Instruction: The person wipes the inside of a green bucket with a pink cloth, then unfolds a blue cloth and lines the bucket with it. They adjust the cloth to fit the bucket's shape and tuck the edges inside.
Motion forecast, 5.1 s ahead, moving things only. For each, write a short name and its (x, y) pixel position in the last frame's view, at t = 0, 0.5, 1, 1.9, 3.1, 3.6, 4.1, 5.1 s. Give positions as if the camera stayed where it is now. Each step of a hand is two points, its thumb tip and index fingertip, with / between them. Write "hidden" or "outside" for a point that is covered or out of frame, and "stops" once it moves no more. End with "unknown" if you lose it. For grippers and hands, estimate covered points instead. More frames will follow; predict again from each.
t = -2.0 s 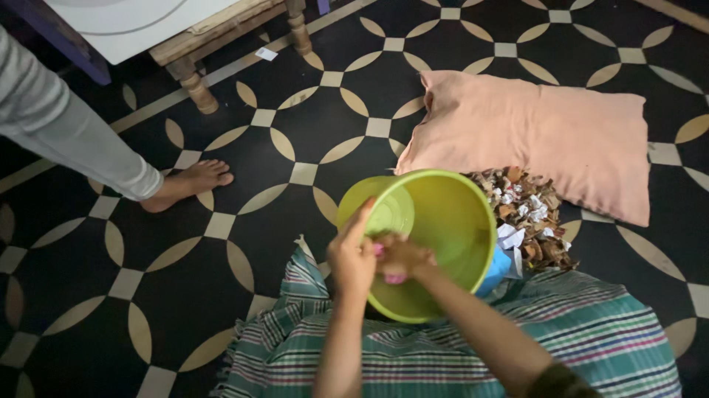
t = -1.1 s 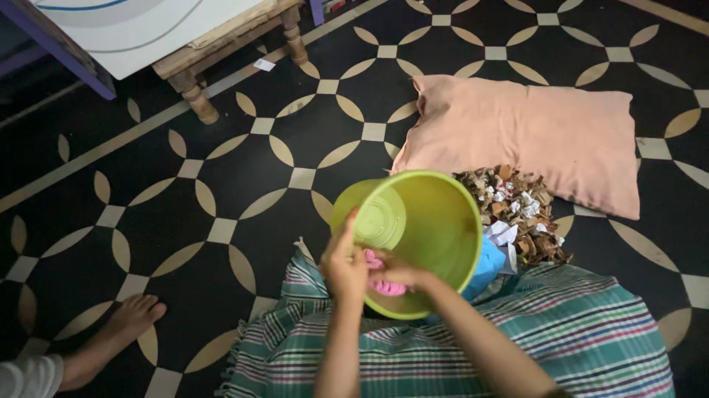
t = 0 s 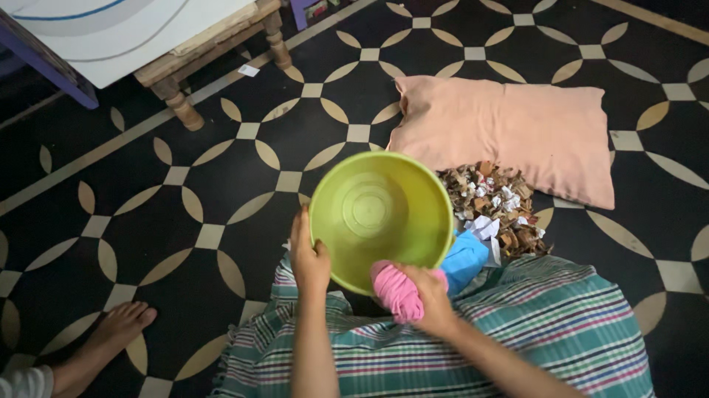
green plastic bucket: (380, 222) (385, 218) (365, 226) (376, 231) (383, 236) (388, 239) (400, 256) (370, 239)
pink cloth: (401, 291) (406, 284) (471, 244) (463, 245) (397, 230) (397, 294) (387, 266) (416, 281)
left hand: (317, 242)/(302, 206) (331, 249)/(304, 221) (309, 242)/(291, 213) (321, 237)/(307, 210) (342, 244)/(335, 203) (339, 242)/(342, 206) (347, 250)/(363, 214) (306, 247)/(312, 214)
right hand: (395, 309)/(396, 268) (405, 309)/(419, 256) (458, 259)/(493, 232) (451, 255)/(484, 232) (385, 254)/(373, 226) (407, 303)/(386, 280) (378, 284)/(372, 250) (424, 292)/(399, 268)

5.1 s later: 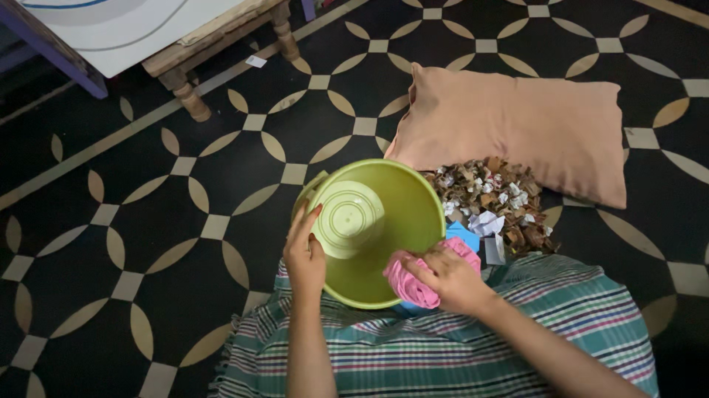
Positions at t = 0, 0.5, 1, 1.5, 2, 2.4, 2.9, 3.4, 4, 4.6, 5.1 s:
green plastic bucket: (374, 232) (391, 211) (383, 226) (392, 233) (388, 234) (390, 236) (385, 235) (373, 223) (384, 203) (357, 198) (360, 202)
pink cloth: (421, 275) (401, 279) (373, 282) (387, 226) (387, 289) (391, 232) (380, 306) (405, 288) (428, 256) (581, 222) (642, 250)
left hand: (310, 239)/(317, 205) (339, 246)/(318, 201) (323, 248)/(311, 207) (335, 240)/(334, 201) (325, 240)/(321, 205) (335, 242)/(330, 204) (327, 242)/(316, 206) (321, 242)/(302, 208) (350, 249)/(310, 217) (339, 243)/(295, 230) (380, 249)/(353, 225)
right hand: (429, 286)/(404, 261) (402, 289)/(401, 256) (371, 294)/(370, 253) (372, 245)/(380, 218) (401, 320)/(377, 286) (399, 254)/(394, 225) (410, 327)/(382, 288) (428, 284)/(407, 270) (429, 277)/(438, 234) (560, 232)/(599, 205) (473, 252)/(485, 220)

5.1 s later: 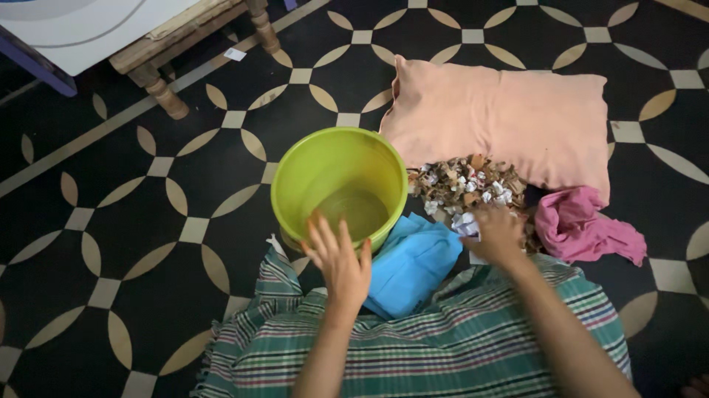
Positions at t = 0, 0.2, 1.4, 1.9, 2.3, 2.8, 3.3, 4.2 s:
blue cloth bag: (411, 265) (411, 265) (415, 264) (429, 277) (492, 252) (557, 290) (454, 202) (380, 271)
left hand: (367, 241)/(339, 218) (375, 249)/(355, 223) (368, 241)/(368, 227) (404, 298)/(413, 273) (415, 337)/(419, 292) (441, 304)/(424, 260) (261, 228)/(227, 182) (439, 320)/(409, 283)
right hand: (463, 243)/(474, 212) (434, 272)/(431, 232) (452, 268)/(444, 254) (438, 308)/(474, 276) (586, 286)/(615, 271) (666, 258)/outside (668, 182)/(694, 148) (449, 269)/(445, 265)

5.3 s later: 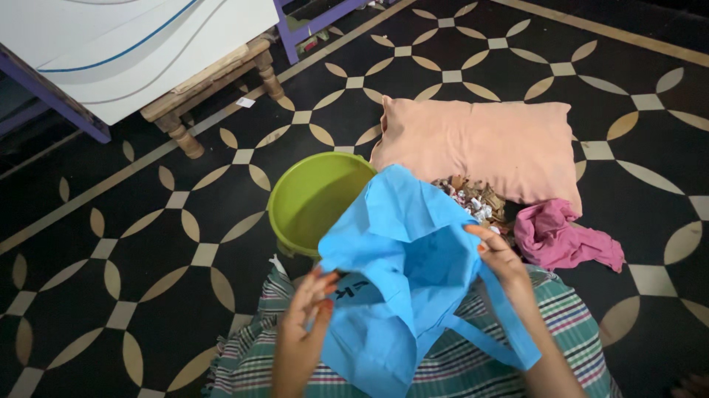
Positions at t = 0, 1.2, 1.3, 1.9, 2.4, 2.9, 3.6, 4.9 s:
blue cloth bag: (401, 276) (421, 276) (423, 279) (415, 288) (410, 314) (413, 322) (412, 291) (404, 293)
left hand: (329, 302)/(319, 272) (311, 324)/(309, 298) (312, 306)/(319, 289) (331, 303)/(337, 287) (342, 329)/(333, 313) (332, 333)/(330, 330) (334, 280)/(340, 263) (304, 286)/(308, 262)
right hand: (479, 252)/(467, 230) (548, 263)/(517, 217) (523, 260)/(515, 216) (435, 269)/(443, 225) (425, 255)/(416, 247) (460, 284)/(438, 286) (471, 226)/(473, 216) (396, 302)/(393, 295)

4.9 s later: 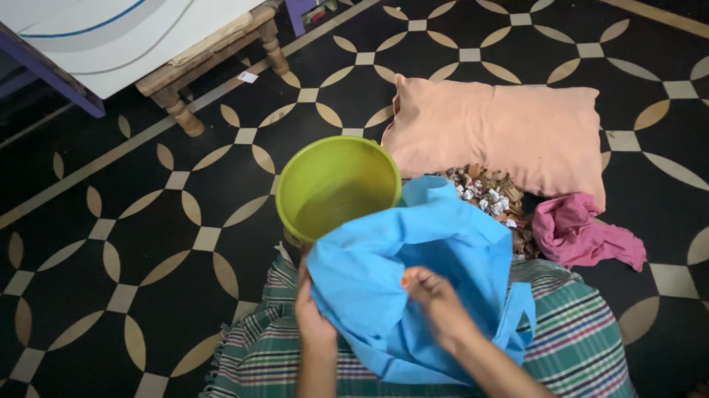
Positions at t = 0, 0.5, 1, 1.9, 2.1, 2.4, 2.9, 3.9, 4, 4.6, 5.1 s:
blue cloth bag: (415, 282) (427, 286) (429, 285) (421, 284) (420, 284) (420, 284) (414, 290) (402, 289) (402, 289) (412, 282) (427, 289)
left hand: (311, 272)/(315, 246) (329, 270)/(310, 254) (389, 304)/(385, 295) (394, 304)/(389, 297) (389, 301)/(384, 297) (357, 295)/(359, 288) (350, 297)/(353, 293) (355, 313)/(365, 295) (351, 319)/(360, 298) (340, 298)/(340, 269) (340, 289)/(334, 266)
right hand: (407, 291)/(404, 284) (436, 269)/(437, 270) (422, 279)/(425, 279) (401, 304)/(412, 281) (401, 303)/(412, 281) (403, 300)/(412, 279) (377, 318)/(385, 293) (382, 328)/(372, 289) (380, 327)/(379, 279) (428, 280)/(435, 284) (457, 298)/(468, 297)

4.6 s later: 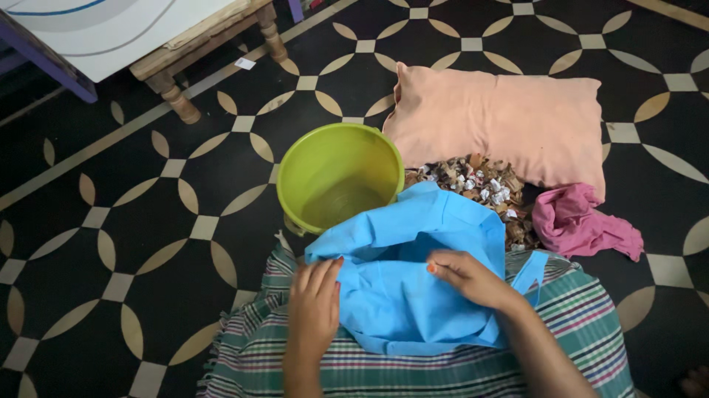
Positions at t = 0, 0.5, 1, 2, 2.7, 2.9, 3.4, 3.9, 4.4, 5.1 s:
blue cloth bag: (412, 271) (427, 278) (426, 280) (405, 303) (391, 276) (397, 277) (405, 272) (381, 256) (345, 287) (358, 291)
left hand: (340, 287)/(340, 258) (340, 278)/(334, 255) (338, 278)/(338, 269) (407, 352)/(407, 342) (257, 314)/(245, 300) (329, 310)/(313, 279) (355, 300)/(340, 251) (260, 257)/(261, 244) (319, 357)/(312, 340) (411, 352)/(384, 318)
right hand: (428, 269)/(435, 274) (457, 287)/(468, 286) (453, 277)/(463, 278) (432, 262)/(427, 246) (525, 226)/(500, 212) (527, 236)/(493, 203) (530, 239)/(501, 221) (541, 263)/(509, 211) (466, 225)/(455, 214) (472, 247)/(452, 234)

